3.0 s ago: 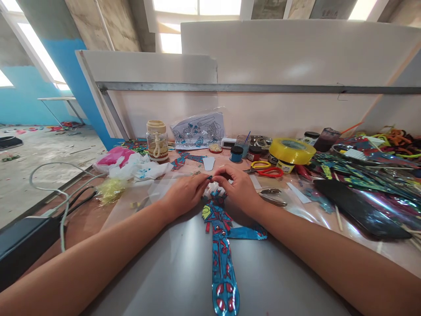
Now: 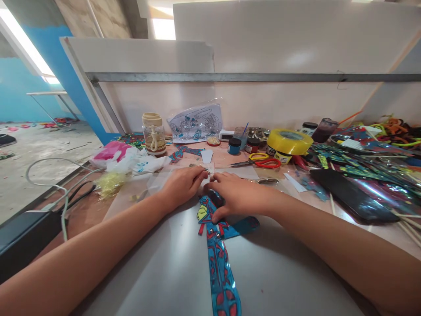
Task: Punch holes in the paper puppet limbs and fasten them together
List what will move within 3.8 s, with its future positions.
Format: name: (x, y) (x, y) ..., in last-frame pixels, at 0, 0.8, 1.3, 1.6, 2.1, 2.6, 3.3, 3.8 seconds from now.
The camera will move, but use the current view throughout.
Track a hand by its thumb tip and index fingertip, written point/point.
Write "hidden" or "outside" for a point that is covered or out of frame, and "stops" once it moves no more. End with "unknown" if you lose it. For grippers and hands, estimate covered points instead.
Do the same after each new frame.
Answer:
blue and red paper puppet: (216, 241) (211, 240) (233, 148) (232, 152) (232, 155) (226, 193) (216, 198) (216, 198)
left hand: (205, 173)/(204, 180) (203, 170)/(201, 177) (211, 166)/(202, 178) (202, 166)/(200, 175) (193, 169)/(198, 176) (197, 159)/(196, 167) (213, 161)/(215, 162) (213, 164)/(216, 162)
right hand: (212, 223)/(207, 195) (217, 210)/(217, 202) (239, 149)/(226, 153) (245, 150)/(234, 156) (246, 153)/(235, 156) (232, 170)/(225, 171) (212, 157)/(215, 158) (213, 162)/(216, 159)

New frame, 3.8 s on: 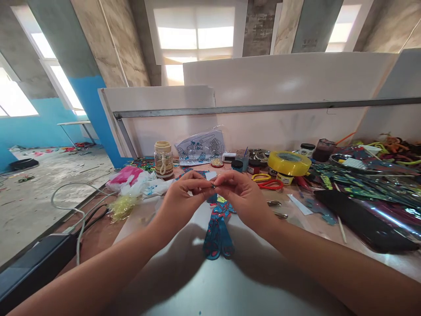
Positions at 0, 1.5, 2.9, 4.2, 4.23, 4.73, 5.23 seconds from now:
blue and red paper puppet: (218, 223) (218, 223) (218, 223) (218, 223) (218, 223) (237, 217) (232, 212)
blue paper puppet limb: hidden hidden hidden (230, 205) (230, 205) (228, 207) (231, 217)
small metal brad fastener: (213, 185) (214, 187) (212, 189) (222, 182) (222, 182) (225, 187) (224, 196)
left hand: (215, 190)/(218, 188) (210, 187)/(208, 193) (204, 187)/(207, 192) (213, 205)/(206, 210) (214, 211)/(206, 214) (215, 228)/(217, 222) unknown
right hand: (214, 188)/(217, 186) (212, 194)/(215, 178) (217, 193)/(210, 190) (224, 183)/(223, 179) (224, 184)/(223, 180) (227, 186)/(227, 184) (225, 198)/(225, 195)

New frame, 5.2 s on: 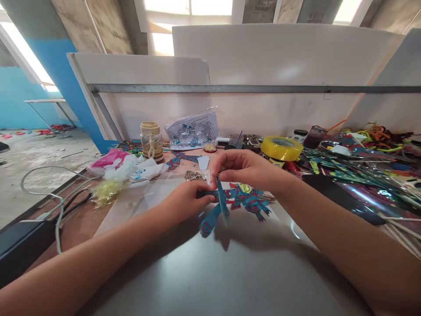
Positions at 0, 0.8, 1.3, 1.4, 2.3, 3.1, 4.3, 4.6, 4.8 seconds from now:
blue and red paper puppet: (225, 194) (205, 173) (208, 177) (207, 177) (207, 189) (201, 172) hidden hidden (206, 162)
blue paper puppet limb: (222, 198) (225, 185) (222, 191) (220, 190) (213, 199) hidden hidden hidden hidden
small metal brad fastener: (216, 177) (216, 165) (217, 169) (215, 169) (210, 173) (208, 170) (211, 172) (211, 173) (211, 169)
right hand: (217, 179)/(217, 176) (220, 171)/(221, 170) (220, 174)/(220, 173) (219, 176)/(219, 175) (213, 175)/(212, 176) (210, 172)/(211, 171) (219, 171)/(220, 179) (217, 171)/(220, 178) (214, 170)/(215, 174)

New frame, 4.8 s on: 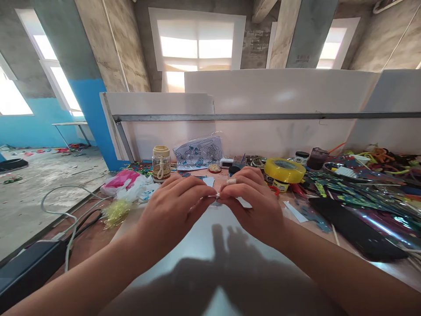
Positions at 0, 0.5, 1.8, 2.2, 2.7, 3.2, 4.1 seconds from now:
blue and red paper puppet: (218, 197) (212, 179) (218, 184) (216, 193) (217, 194) (217, 193) (220, 212)
left hand: (210, 197)/(214, 197) (203, 179)/(200, 181) (215, 193)/(213, 202) (217, 202)/(215, 203) (216, 203)/(211, 204) (216, 199)/(211, 192) (222, 214)/(218, 216)
right hand: (221, 196)/(222, 200) (229, 177)/(226, 189) (221, 192)/(225, 198) (222, 182)/(224, 186) (220, 191)/(224, 191) (219, 184)/(219, 183) (218, 198)/(220, 198)

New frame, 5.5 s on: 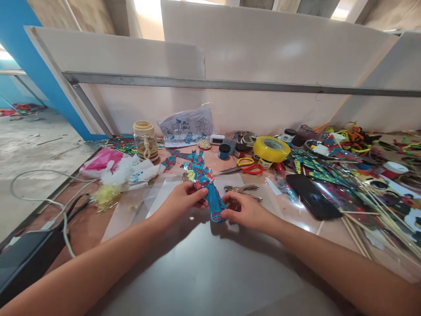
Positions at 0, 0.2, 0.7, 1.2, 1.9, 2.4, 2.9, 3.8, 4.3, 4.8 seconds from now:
blue and red paper puppet: (207, 184) (206, 190) (201, 193) (203, 202) (197, 231) (197, 229) (195, 228) (198, 225) (203, 228) (204, 228)
metal hole punch pliers: (242, 190) (242, 190) (242, 190) (242, 190) (242, 190) (241, 191) (239, 200) (251, 195) (246, 206) (260, 192)
left hand: (211, 190)/(205, 194) (211, 196)/(204, 201) (205, 197)/(196, 202) (207, 207)/(199, 217) (218, 205)/(216, 216) (215, 206)/(211, 216) (214, 204)/(213, 208) (217, 205)/(218, 206) (223, 218)/(226, 219) (222, 218)/(226, 218)
right hand: (218, 216)/(222, 208) (214, 225)/(219, 207) (221, 210)/(220, 203) (224, 205)/(221, 198) (235, 206)/(229, 199) (244, 195)/(241, 187) (238, 207)/(237, 198) (241, 202)/(244, 202) (233, 212)/(233, 218) (247, 198)/(250, 207)

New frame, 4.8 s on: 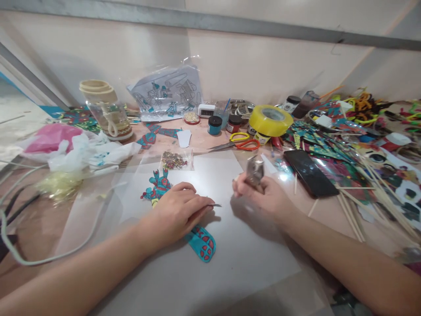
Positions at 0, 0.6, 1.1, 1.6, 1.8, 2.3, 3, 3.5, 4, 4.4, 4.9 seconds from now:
blue and red paper puppet: (184, 219) (180, 219) (179, 217) (177, 213) (177, 213) (176, 212) (179, 216) stops
metal hole punch pliers: (255, 174) (231, 186) (231, 179) (228, 188) (226, 189) (227, 191) (226, 192) stops
left hand: (207, 206)/(212, 205) (203, 194)/(198, 206) (201, 191)/(199, 200) (199, 189)/(200, 194) (201, 192)/(201, 193) (201, 191)/(200, 192) (204, 194)/(203, 199) (204, 195)/(205, 198) (204, 195)/(201, 205) (204, 195)/(200, 206) (205, 198)/(205, 201)
right hand: (238, 181)/(242, 191) (231, 193)/(231, 177) (234, 186)/(235, 180) (229, 195)/(231, 185) (227, 195)/(230, 186) (227, 198)/(229, 188) (225, 201)/(228, 188) (224, 202)/(228, 191) (224, 200)/(229, 194) (222, 202)/(232, 197) (231, 193)/(232, 196)

